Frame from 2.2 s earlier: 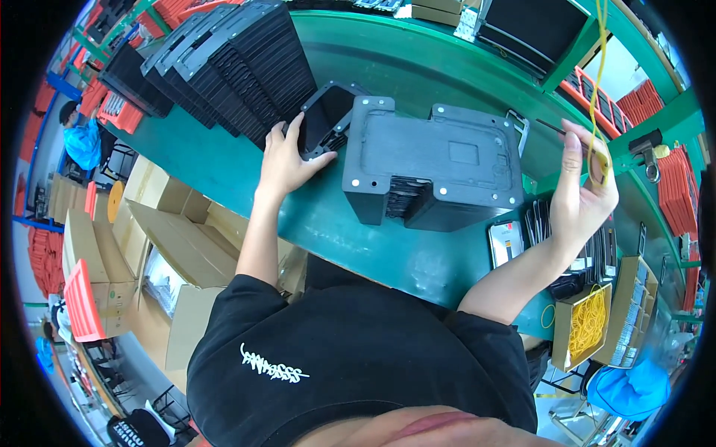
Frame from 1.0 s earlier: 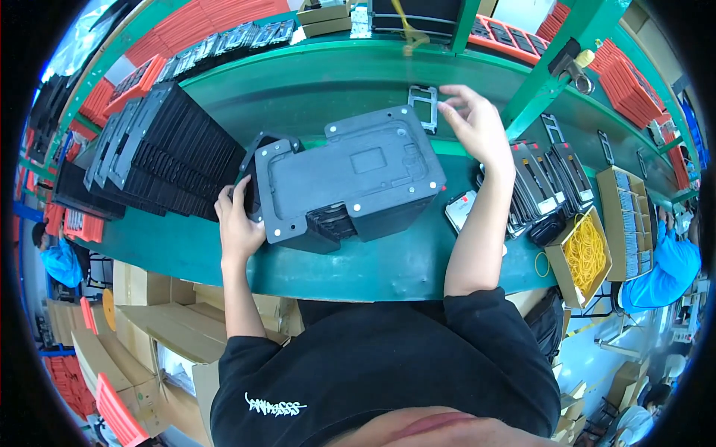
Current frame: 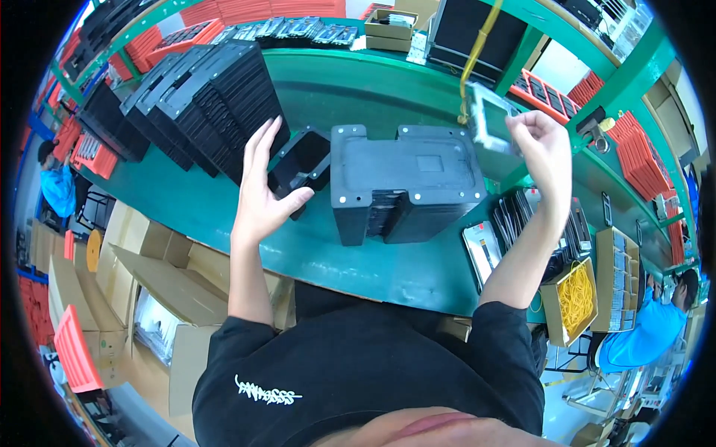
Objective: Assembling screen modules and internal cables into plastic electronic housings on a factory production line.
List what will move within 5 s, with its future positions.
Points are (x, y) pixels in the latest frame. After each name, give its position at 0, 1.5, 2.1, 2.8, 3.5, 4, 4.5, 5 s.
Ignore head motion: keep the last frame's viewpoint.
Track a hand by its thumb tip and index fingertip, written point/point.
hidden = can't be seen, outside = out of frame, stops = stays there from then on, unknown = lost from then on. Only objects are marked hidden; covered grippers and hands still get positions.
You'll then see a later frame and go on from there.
silver and black phone housing frame: (493, 120) (418, 166) stops
phone screen with orange flex cable: (483, 253) (485, 240) (464, 266) (417, 272) (401, 273) (420, 235) (405, 145) (442, 151)
left hand: (319, 193)/(288, 128) (367, 314)/(381, 304) (447, 315)/(459, 253) (401, 296)/(415, 257) (391, 302)/(407, 259) (369, 249)/(419, 239) (353, 185)/(366, 106) (408, 174)/(418, 102)
right hand: (504, 119)/(506, 131) (479, 262)/(485, 250) (460, 296)/(465, 281) (425, 269)/(426, 258) (452, 243)/(455, 240) (484, 242)/(484, 199) (503, 191)/(485, 172) (492, 140)/(473, 159)

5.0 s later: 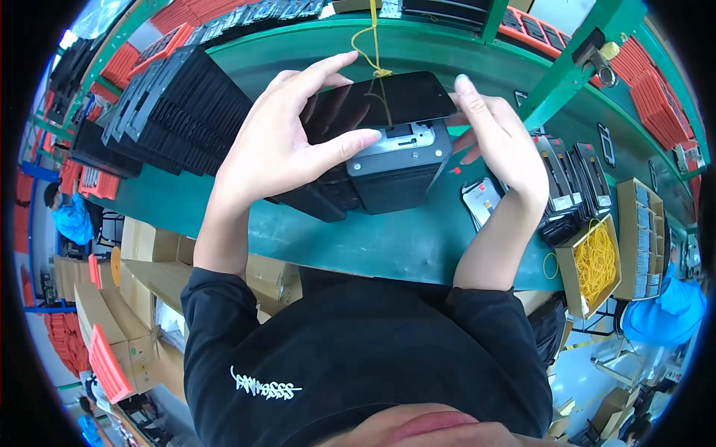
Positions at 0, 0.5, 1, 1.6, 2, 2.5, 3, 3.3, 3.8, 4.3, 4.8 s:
thin metal pick on yellow elastic cord: hidden hidden hidden (413, 44) (319, 198) (345, 178) (315, 133) (396, 81) (441, 41) (457, 53) (427, 71)
phone screen with orange flex cable: (378, 107) (356, 125) (376, 119) (373, 127) (373, 127) (357, 134) (380, 102) hidden hidden hidden hidden
black plastic fixture tray: (380, 154) (380, 154) (380, 154) (380, 154) (380, 154) (353, 149) (367, 125) (270, 104) hidden hidden hidden
left hand: (355, 140)/(351, 56) (346, 165)/(339, 69) (297, 156)/(302, 88) (265, 145)/(293, 126) (275, 151)/(296, 123) (310, 178)/(305, 113) (280, 137)/(290, 95) (232, 126)/(231, 114) (252, 182)/(232, 163) (255, 167)/(238, 141) (306, 104)/(317, 62)
right hand: (458, 82)/(448, 109) (426, 120)/(428, 98) (430, 120)/(432, 113) (413, 58)/(402, 74) (343, 214)/(343, 198) (343, 224)/(343, 212) (321, 166)/(335, 156) (415, 130)/(442, 127) (505, 87)/(511, 101) (515, 77)/(517, 93) (591, 281)/(563, 258)

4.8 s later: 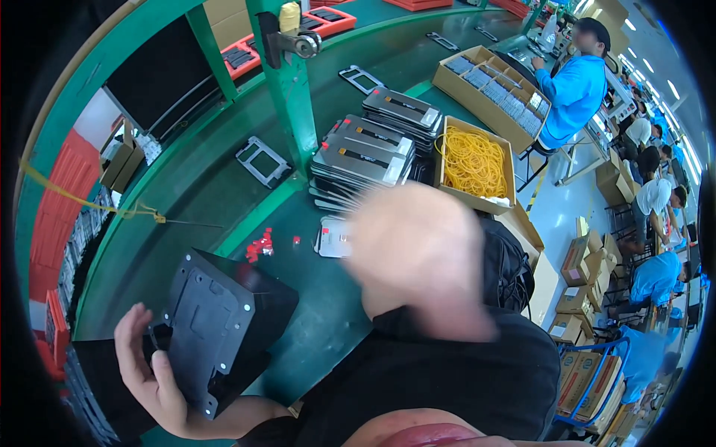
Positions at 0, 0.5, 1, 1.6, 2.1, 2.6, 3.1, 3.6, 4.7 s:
silver and black phone housing frame: (263, 162) (263, 162) (263, 162) (263, 162) (263, 162) (263, 162) (263, 162) (263, 162) (222, 198)
left hand: (154, 351)/(127, 310) (182, 343)/(159, 302) (179, 344)/(160, 303) (182, 339)/(162, 301) (185, 338)/(165, 302) (187, 339)/(166, 301) (187, 341)/(165, 301) (188, 340)/(164, 299) (104, 359)/(76, 315)
right hand: (444, 304)/(408, 280) (310, 354)/(314, 299) (225, 321)/(197, 269) (227, 323)/(202, 273) (215, 321)/(183, 274) (214, 319)/(179, 274) (216, 320)/(184, 277) (214, 318)/(180, 273) (219, 195)/(218, 187)

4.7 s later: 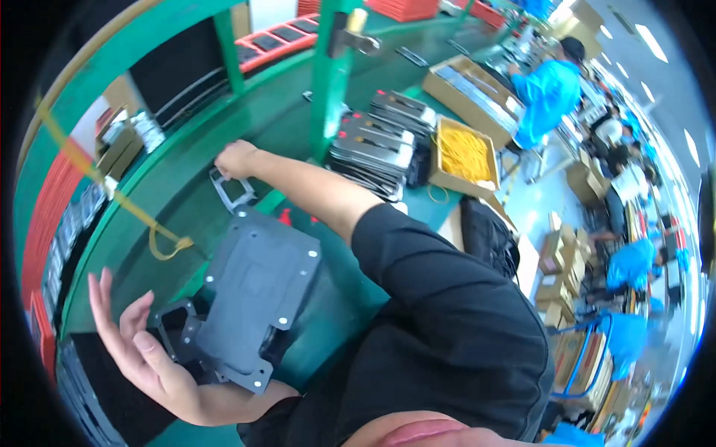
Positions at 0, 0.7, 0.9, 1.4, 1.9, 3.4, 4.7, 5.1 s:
silver and black phone housing frame: (232, 188) (251, 275) (239, 298) (239, 309) (242, 300) (255, 296) stops
phone screen with orange flex cable: (378, 217) (378, 217) (378, 217) (378, 217) (378, 217) (355, 298) (344, 305) (356, 292)
left hand: (133, 326)/(92, 280) (223, 288)/(220, 233) (195, 329)/(201, 262) (169, 341)/(183, 283) (138, 367)/(110, 297) (363, 294)/(357, 265) (368, 324)/(344, 286) (381, 321)/(361, 276)
right hand: (229, 184)/(228, 176) (274, 235)/(272, 224) (266, 266)/(262, 254) (268, 275)/(268, 262) (275, 233)/(282, 205) (392, 280)/(383, 274) (497, 215)/(421, 254) (597, 258)/(525, 338)

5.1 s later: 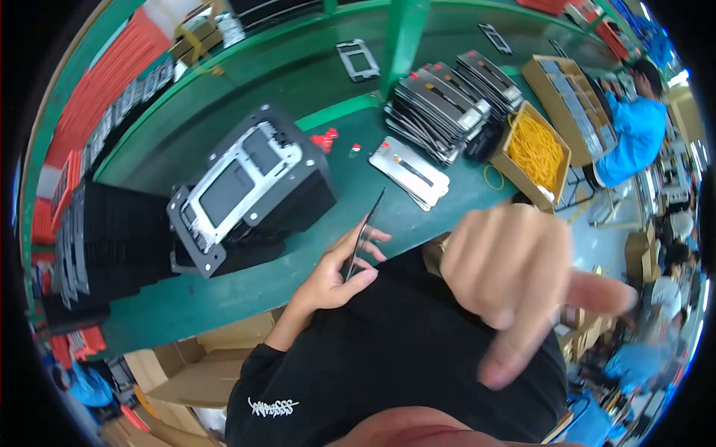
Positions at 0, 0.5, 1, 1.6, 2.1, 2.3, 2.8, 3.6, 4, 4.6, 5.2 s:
phone screen with orange flex cable: (364, 235) (354, 237) (379, 240) (392, 225) (386, 223) (389, 219) (369, 225) (357, 230) (380, 247) (354, 238) (177, 336)
left hand: (370, 272)/(370, 218) (304, 262)/(358, 220) (307, 254)/(352, 209) (324, 243)/(363, 221) (320, 240)/(356, 216) (330, 236)/(365, 222) (311, 244)/(340, 218) (312, 251)/(345, 229) (338, 271)/(364, 242) (315, 271)/(344, 235) (178, 371)/(191, 280)
right hand: (617, 327)/(476, 374) (382, 288)/(353, 265) (389, 284)/(373, 281) (372, 256)/(366, 246) (372, 251)/(374, 248) (377, 243)/(380, 240) (361, 263)/(369, 257) (359, 255)/(366, 252) (375, 281)/(380, 275) (354, 273)/(359, 261) (375, 283)/(375, 260)

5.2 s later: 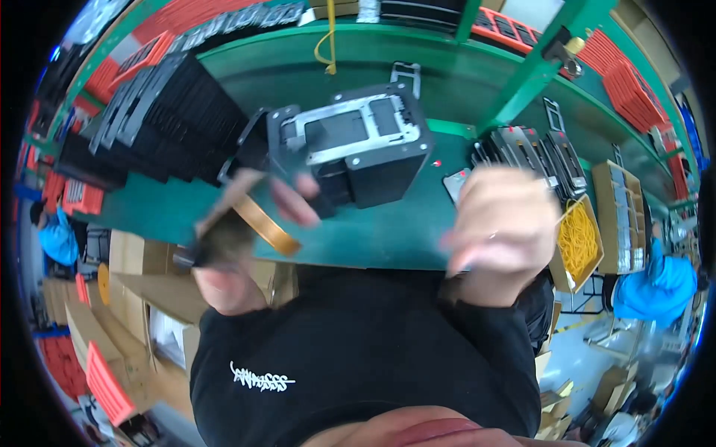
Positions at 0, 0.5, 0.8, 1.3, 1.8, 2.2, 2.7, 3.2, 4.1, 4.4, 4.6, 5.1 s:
thin metal pick on yellow elastic cord: (332, 76) (332, 76) (332, 76) (332, 76) (332, 76) (332, 76) (335, 27) (353, 194) (341, 185) (350, 191) (357, 196) hidden
phone screen with orange flex cable: (246, 207) (333, 119) (376, 113) (378, 117) (358, 126) (354, 130) (351, 133) (353, 134) (350, 132) (350, 120) (352, 138) hidden
black plastic fixture tray: (351, 134) (351, 134) (351, 134) (351, 134) (351, 134) (351, 134) (351, 134) (344, 136) (340, 135) (341, 126) (343, 140) (333, 102)
left hand: (219, 241)/(291, 170) (322, 150)/(314, 65) (358, 137)/(359, 63) (364, 146)/(365, 65) (346, 155)/(344, 68) (305, 158)/(297, 84) (305, 161)/(320, 128) (312, 189)/(321, 132) (323, 196)/(316, 123) (316, 183)/(314, 117) (323, 197)/(319, 125) (292, 144)/(293, 99)
right hand: (453, 262)/(458, 245) (475, 86)/(469, 92) (481, 87)/(474, 92) (430, 104)/(425, 103) (409, 118)/(415, 116) (411, 119)/(418, 118) (385, 43)/(372, 63) (372, 250)/(380, 244) (371, 220)/(379, 229) (385, 199)/(397, 222) (408, 240)/(404, 248) (428, 161)/(399, 178)

